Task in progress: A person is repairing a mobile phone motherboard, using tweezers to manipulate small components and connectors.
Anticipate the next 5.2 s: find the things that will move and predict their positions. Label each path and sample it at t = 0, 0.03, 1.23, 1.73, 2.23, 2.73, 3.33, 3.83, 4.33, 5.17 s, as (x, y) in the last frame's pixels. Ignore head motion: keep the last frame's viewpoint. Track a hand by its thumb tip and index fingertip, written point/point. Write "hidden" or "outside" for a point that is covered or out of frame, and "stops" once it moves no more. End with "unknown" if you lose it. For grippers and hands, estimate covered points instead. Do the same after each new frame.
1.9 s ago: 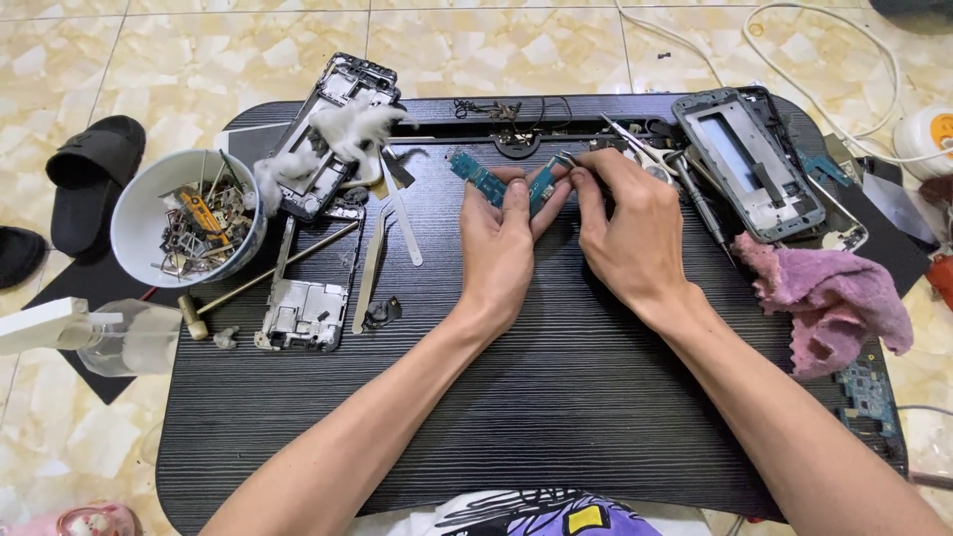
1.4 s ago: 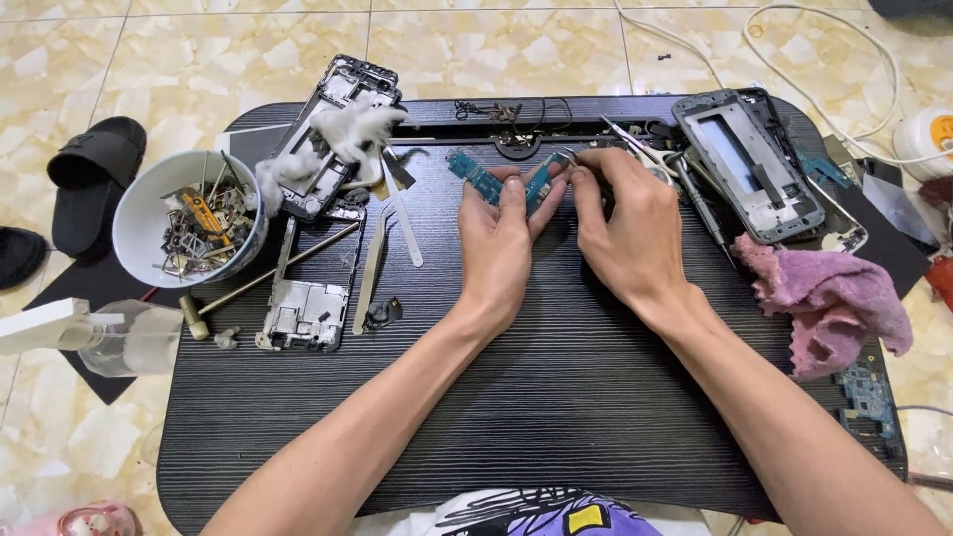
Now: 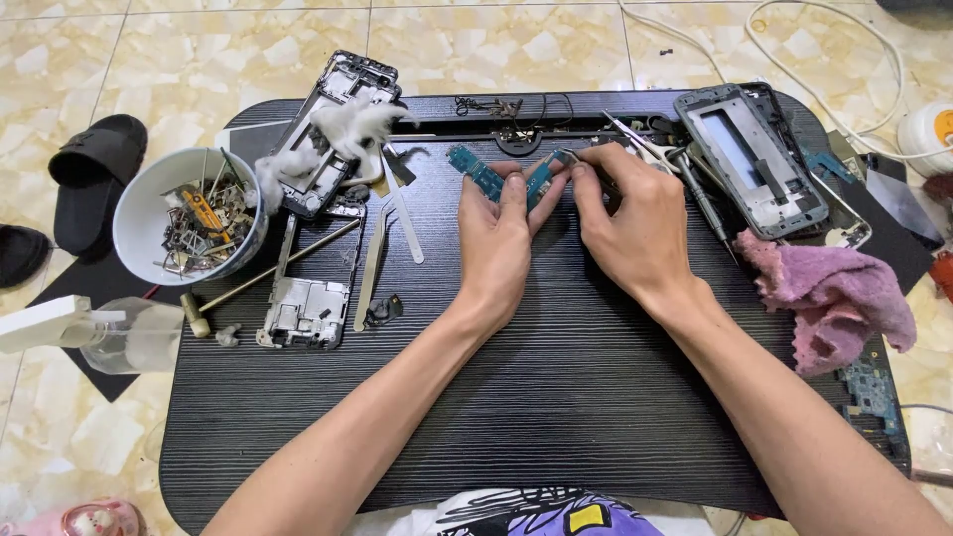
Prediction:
teal L-shaped phone motherboard: (506, 182) (506, 181) (518, 179) (532, 166) (564, 158) (560, 155) (551, 176) (526, 173) stops
curved metal tweezers: (593, 173) (593, 173) (612, 178) (624, 170) (636, 167) (637, 169) (633, 173) (614, 174) (603, 175) (602, 169)
left hand: (512, 178)/(515, 164) (512, 178)/(515, 164) (511, 164)/(522, 157) (536, 173)/(521, 148) (521, 168)/(542, 141) (540, 171)/(545, 149) (538, 169)/(555, 161) (514, 168)/(531, 139) stops
right hand: (583, 167)/(570, 166) (581, 167)/(570, 166) (581, 174)/(570, 156) (600, 160)/(596, 149) (620, 164)/(615, 153) (618, 162)/(613, 148) (613, 161)/(605, 147) (598, 163)/(597, 151) (590, 174)/(579, 155) (594, 165)/(577, 153)

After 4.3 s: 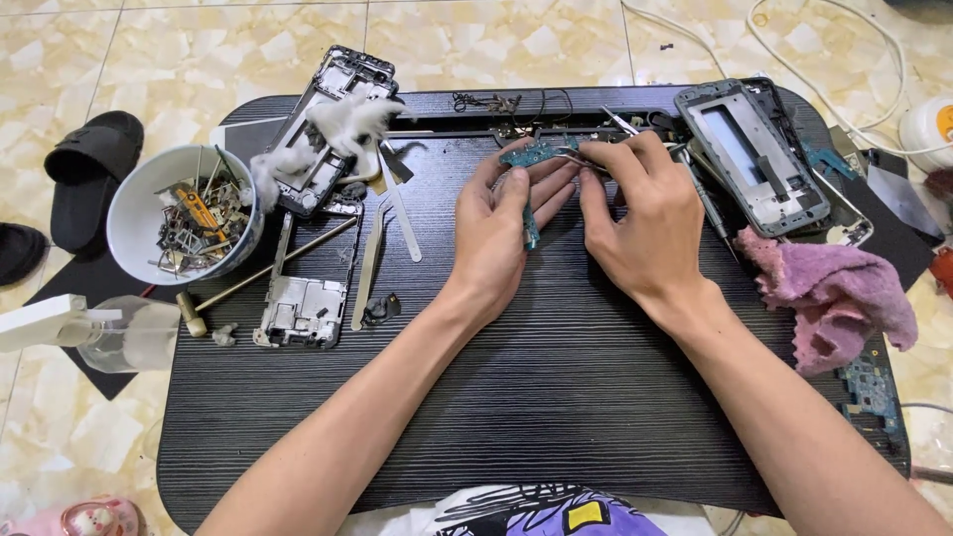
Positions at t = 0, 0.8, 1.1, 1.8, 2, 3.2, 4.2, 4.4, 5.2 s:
curved metal tweezers: (603, 171) (602, 165) (601, 164) (599, 164) (600, 164) (595, 164) (580, 175) (580, 175) (575, 182)
left hand: (518, 169)/(524, 138) (512, 169)/(528, 142) (513, 169)/(532, 143) (513, 168)/(529, 142) (512, 168)/(528, 140) (513, 168)/(520, 142) (526, 177)/(526, 147) (525, 179)/(535, 145) (536, 188)/(535, 154)
right hand: (590, 170)/(578, 151) (593, 161)/(576, 150) (596, 159)/(578, 146) (590, 160)/(576, 147) (592, 160)/(578, 152) (586, 163)/(577, 149) (566, 173)/(566, 161) stops

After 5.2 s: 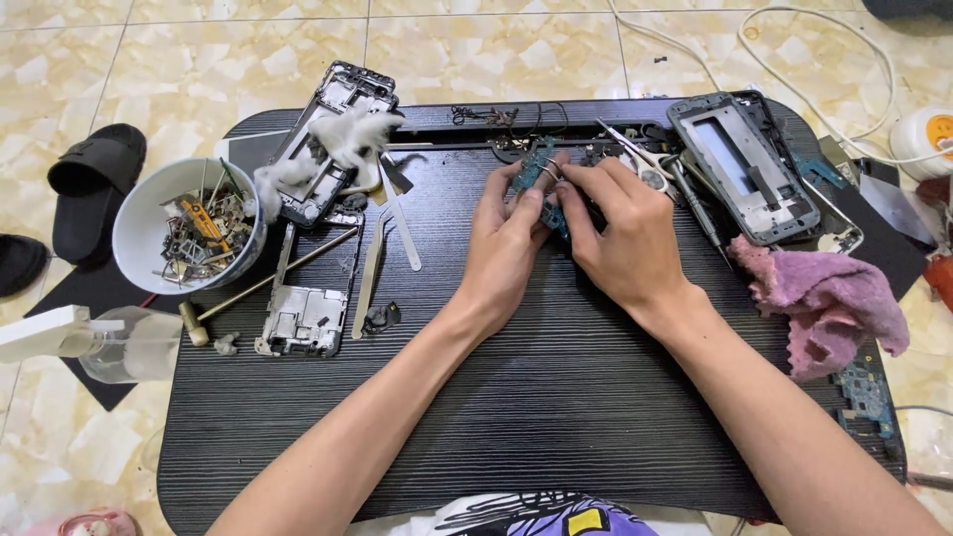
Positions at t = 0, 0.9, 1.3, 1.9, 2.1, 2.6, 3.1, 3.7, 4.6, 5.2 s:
curved metal tweezers: (572, 188) (567, 182) (567, 182) (569, 179) (569, 180) (583, 170) (580, 172) (577, 174) (577, 174) (581, 182)
left hand: (533, 194)/(532, 160) (533, 189)/(527, 153) (531, 189)/(530, 154) (526, 191)/(525, 155) (526, 188)/(526, 152) (522, 182)/(526, 153) (522, 172)/(533, 150) (522, 171)/(541, 150) (518, 172)/(534, 145) (521, 180)/(534, 151)
right hand: (564, 182)/(560, 174) (560, 178)/(559, 169) (560, 176)/(556, 171) (562, 171)/(558, 168) (562, 175)/(557, 169) (573, 165)/(562, 151) (568, 169)/(564, 152) (566, 168)/(556, 153) (565, 172)/(556, 156) (571, 177)/(560, 164)

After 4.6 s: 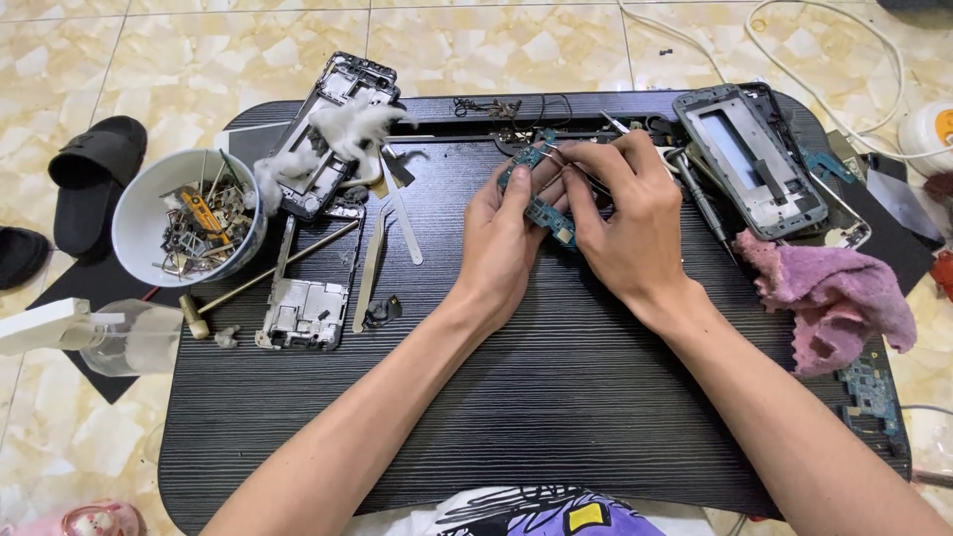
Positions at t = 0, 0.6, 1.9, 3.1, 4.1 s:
left hand: (521, 169)/(537, 142) (524, 177)/(538, 148) (519, 166)/(530, 153) (512, 171)/(517, 158) (529, 166)/(547, 145)

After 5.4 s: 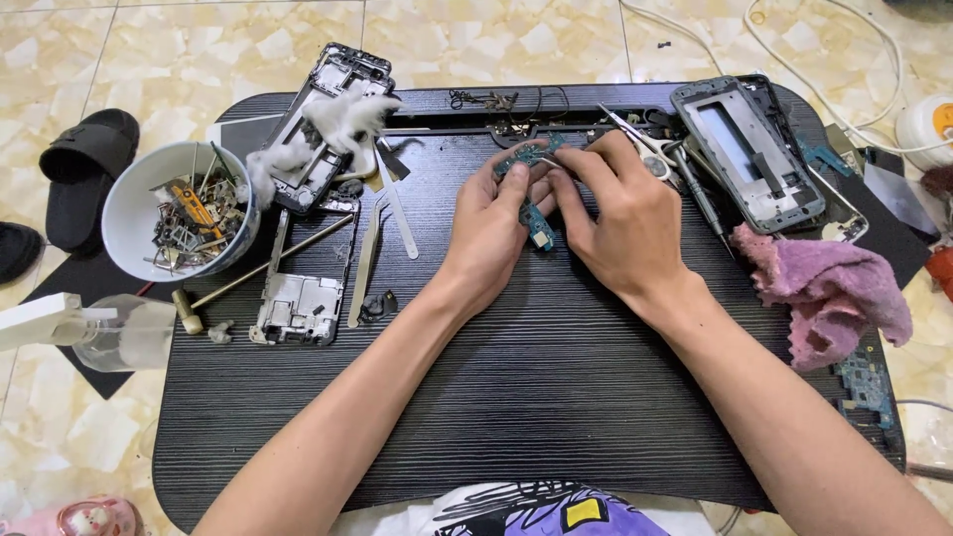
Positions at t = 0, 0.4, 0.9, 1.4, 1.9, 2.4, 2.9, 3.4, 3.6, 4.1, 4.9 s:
left hand: (518, 164)/(537, 141) (518, 164)/(537, 141) (519, 162)/(539, 140) (520, 166)/(536, 143) (523, 181)/(511, 143) (534, 174)/(524, 126) (539, 189)/(528, 124) stops

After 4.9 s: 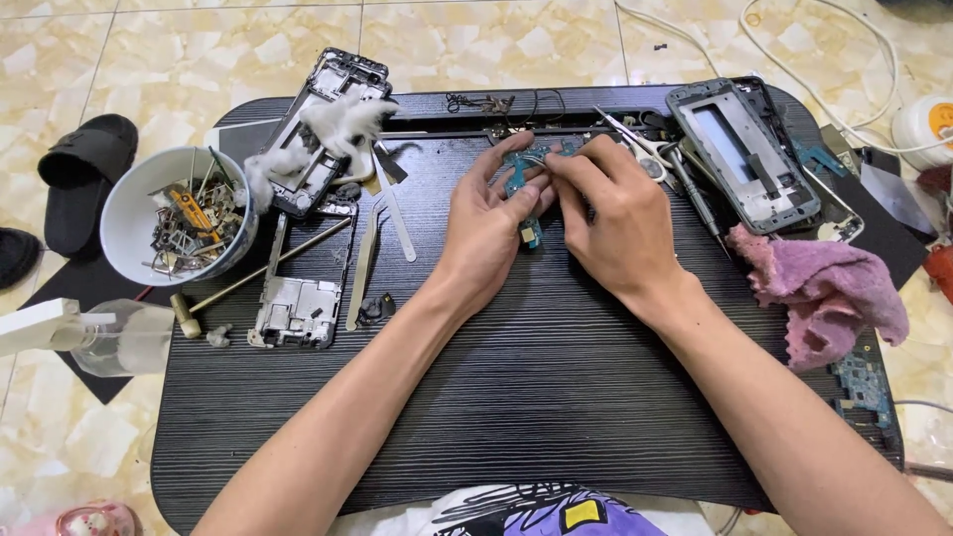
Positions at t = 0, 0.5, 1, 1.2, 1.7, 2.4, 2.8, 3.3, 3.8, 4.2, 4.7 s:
left hand: (535, 191)/(524, 131) (534, 194)/(528, 136) (542, 198)/(524, 137) (548, 207)/(525, 140) (548, 208)/(511, 147) (546, 212)/(514, 143) (544, 212)/(508, 142) (542, 213)/(509, 145) (540, 213)/(510, 145) (538, 212)/(507, 148) (533, 212)/(502, 152)
right hand: (561, 169)/(546, 162) (563, 174)/(539, 171) (554, 178)/(543, 163) (553, 180)/(542, 164) (561, 179)/(545, 163) (558, 178)/(548, 176) (555, 182)/(541, 179) (554, 182)/(538, 177) (555, 182)/(537, 178) (550, 179)/(536, 180) (552, 182)/(534, 171)

